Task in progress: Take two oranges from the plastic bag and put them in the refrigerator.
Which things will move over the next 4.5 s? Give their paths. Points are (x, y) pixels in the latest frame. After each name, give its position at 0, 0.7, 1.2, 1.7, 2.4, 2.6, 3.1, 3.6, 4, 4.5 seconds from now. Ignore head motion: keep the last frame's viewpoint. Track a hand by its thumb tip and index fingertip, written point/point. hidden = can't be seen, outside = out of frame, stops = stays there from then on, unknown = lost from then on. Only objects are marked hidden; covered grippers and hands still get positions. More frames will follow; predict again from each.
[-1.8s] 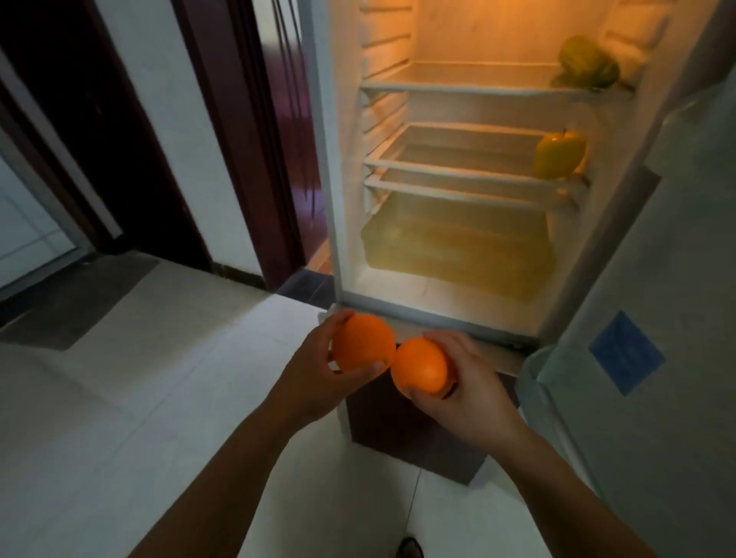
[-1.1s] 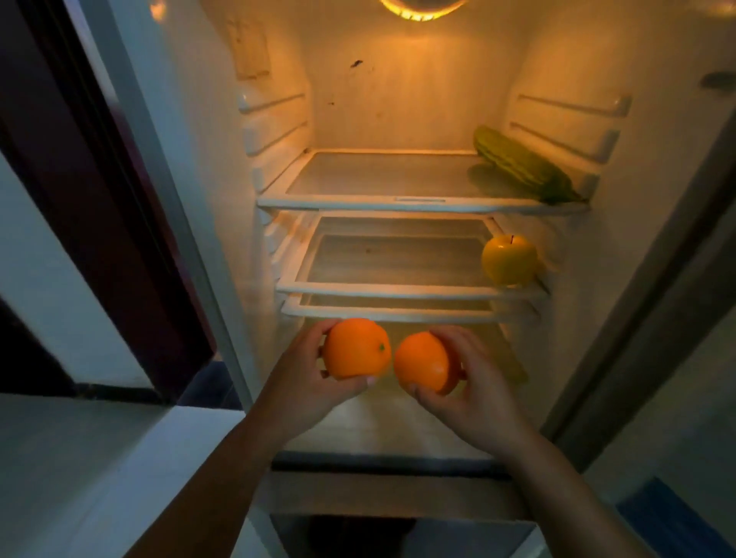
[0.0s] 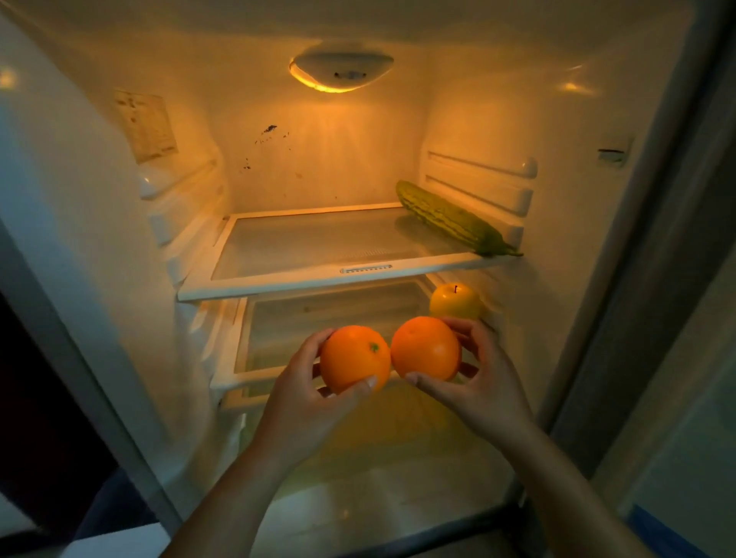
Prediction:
orange: (425, 350) (370, 330) (387, 323) (398, 316) (394, 306) (396, 304) (396, 304) (394, 305) (397, 305) (393, 296)
orange: (355, 359) (288, 342) (312, 336) (349, 327) (349, 330) (368, 335) (413, 339) (425, 333) (430, 333) (426, 328)
left hand: (377, 379)/(342, 324) (311, 350)/(268, 320) (330, 348)/(294, 315) (365, 339)/(335, 311) (359, 342)/(333, 310) (377, 350)/(352, 313) (387, 321)/(377, 310) (394, 323)/(378, 293) (401, 329)/(386, 289) (393, 316)/(377, 284)
right hand: (410, 378)/(442, 317) (347, 354)/(374, 298) (370, 349)/(396, 295) (395, 352)/(398, 303) (395, 349)/(399, 299) (399, 358)/(406, 309) (409, 366)/(426, 310) (414, 356)/(445, 310) (417, 356)/(441, 309) (412, 349)/(435, 301)

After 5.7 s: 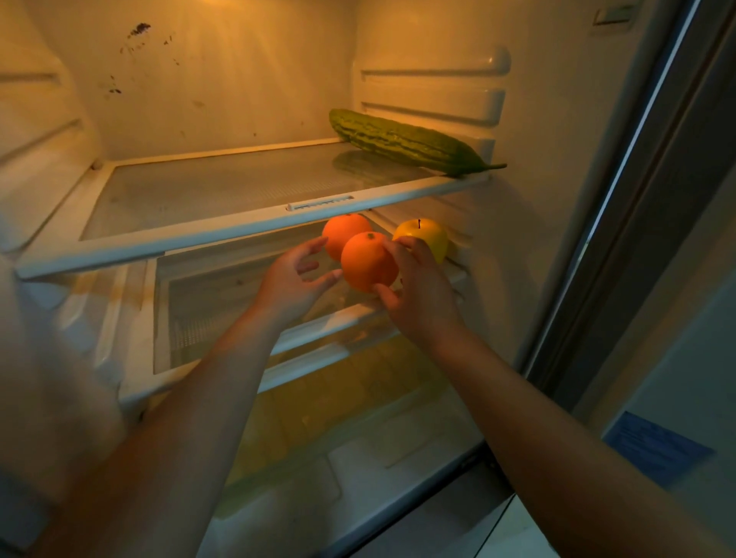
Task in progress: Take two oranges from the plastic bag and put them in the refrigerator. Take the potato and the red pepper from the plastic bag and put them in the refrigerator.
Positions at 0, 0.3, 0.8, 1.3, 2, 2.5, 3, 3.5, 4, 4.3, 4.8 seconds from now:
left hand: (342, 270)/(324, 233) (347, 272)/(328, 235) (352, 260)/(335, 228) (346, 254)/(330, 230) (545, 517)/(527, 450) unknown
right hand: (376, 287)/(381, 235) (373, 290)/(378, 236) (368, 284)/(373, 232) (381, 299)/(395, 244) outside/(586, 516) unknown

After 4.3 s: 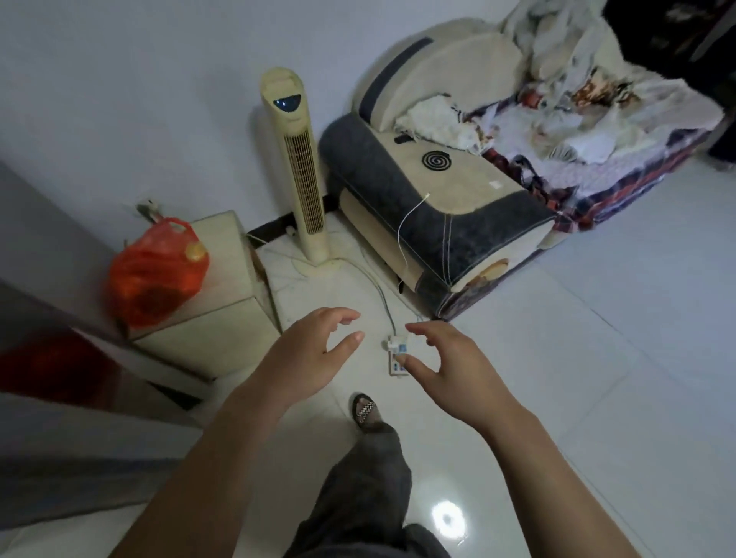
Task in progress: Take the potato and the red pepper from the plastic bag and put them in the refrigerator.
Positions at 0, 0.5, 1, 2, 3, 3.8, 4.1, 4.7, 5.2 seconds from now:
yellow potato: (195, 251) (195, 251) (195, 251) (192, 254) (157, 239) (137, 273) (137, 282) (148, 284) (147, 284)
left hand: (362, 331)/(364, 310) (326, 182)/(325, 177) (189, 176)/(182, 179) (169, 255)/(163, 260) (159, 231)/(136, 238) (137, 251)/(115, 263) (136, 263)/(113, 268) (143, 265)/(123, 274) (141, 263)/(124, 275)
right hand: (396, 354)/(401, 321) (344, 181)/(346, 170) (190, 169)/(183, 164) (177, 246)/(162, 246) (145, 225)/(139, 224) (130, 252)/(123, 260) (124, 255)/(126, 264) (145, 253)/(143, 261) (146, 256)/(136, 259)

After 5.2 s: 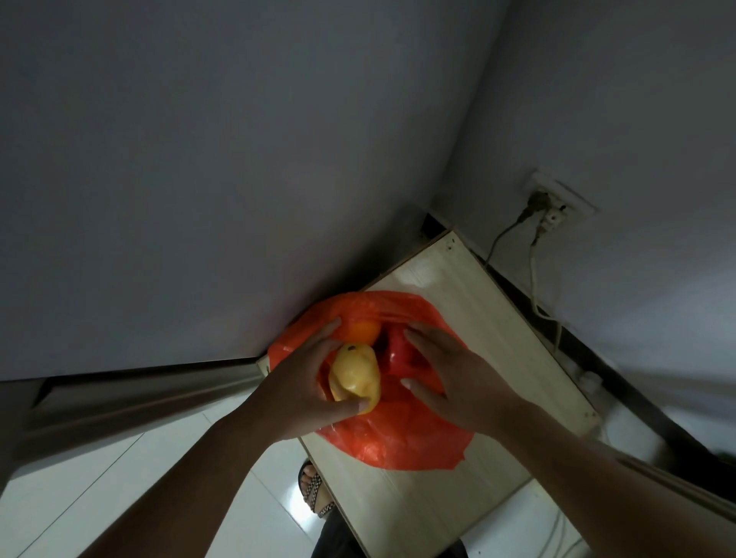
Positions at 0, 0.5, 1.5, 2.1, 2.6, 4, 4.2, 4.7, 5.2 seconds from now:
red bell pepper: (405, 351) (404, 375) hidden hidden hidden hidden hidden hidden hidden
red plastic bag: (382, 382) (360, 380) (360, 380) (360, 380) (360, 380) hidden hidden hidden hidden
right hand: (404, 382)/(404, 325) (394, 396)/(405, 332) outside unknown

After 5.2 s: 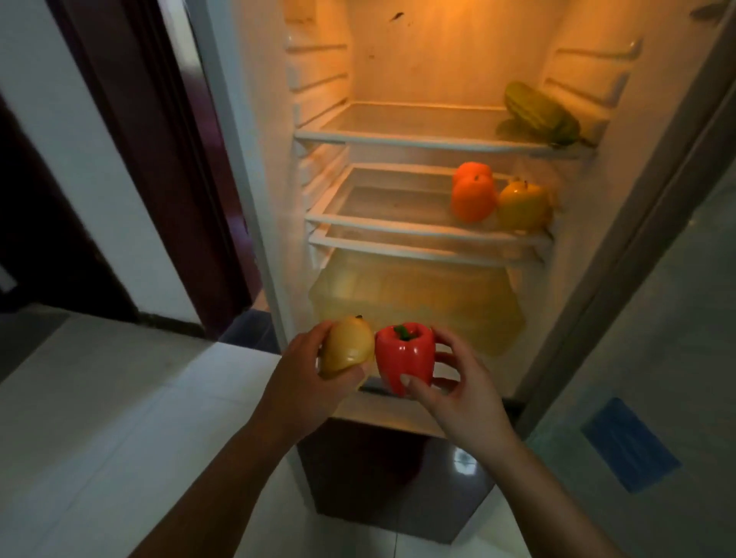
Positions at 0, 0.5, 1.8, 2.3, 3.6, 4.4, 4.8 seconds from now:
yellow potato: (347, 347) (389, 154) (432, 105) (432, 105) (439, 112) (511, 118) (504, 115)
red bell pepper: (405, 357) (451, 189) (506, 106) (505, 103) (497, 96) stops
left hand: (367, 363)/(342, 318) (401, 173)/(390, 123) (440, 113)/(425, 75) (441, 112)/(427, 73) (439, 128)/(444, 78) (447, 132)/(450, 131) (447, 128)/(450, 128)
right hand: (401, 381)/(427, 327) (440, 204)/(475, 158) (486, 117)/(518, 71) (489, 110)/(513, 68) (449, 100)/(469, 70) (498, 128)/(527, 90) (495, 120)/(515, 86)

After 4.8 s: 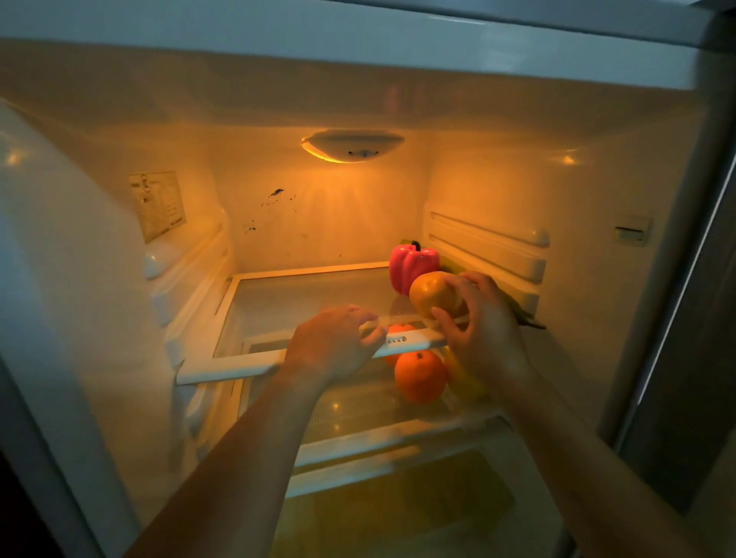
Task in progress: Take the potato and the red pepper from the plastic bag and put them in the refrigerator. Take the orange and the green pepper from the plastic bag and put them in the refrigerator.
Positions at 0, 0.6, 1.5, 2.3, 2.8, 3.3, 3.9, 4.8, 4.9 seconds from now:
yellow potato: (437, 296) (435, 293) (439, 291) (450, 305) (450, 305) hidden hidden hidden hidden
left hand: (386, 322)/(380, 312) (387, 321)/(380, 311) (385, 325)/(376, 321) outside outside unknown
right hand: (436, 307)/(444, 272) (433, 306)/(439, 265) (443, 322)/(447, 288) outside/(464, 552) outside unknown

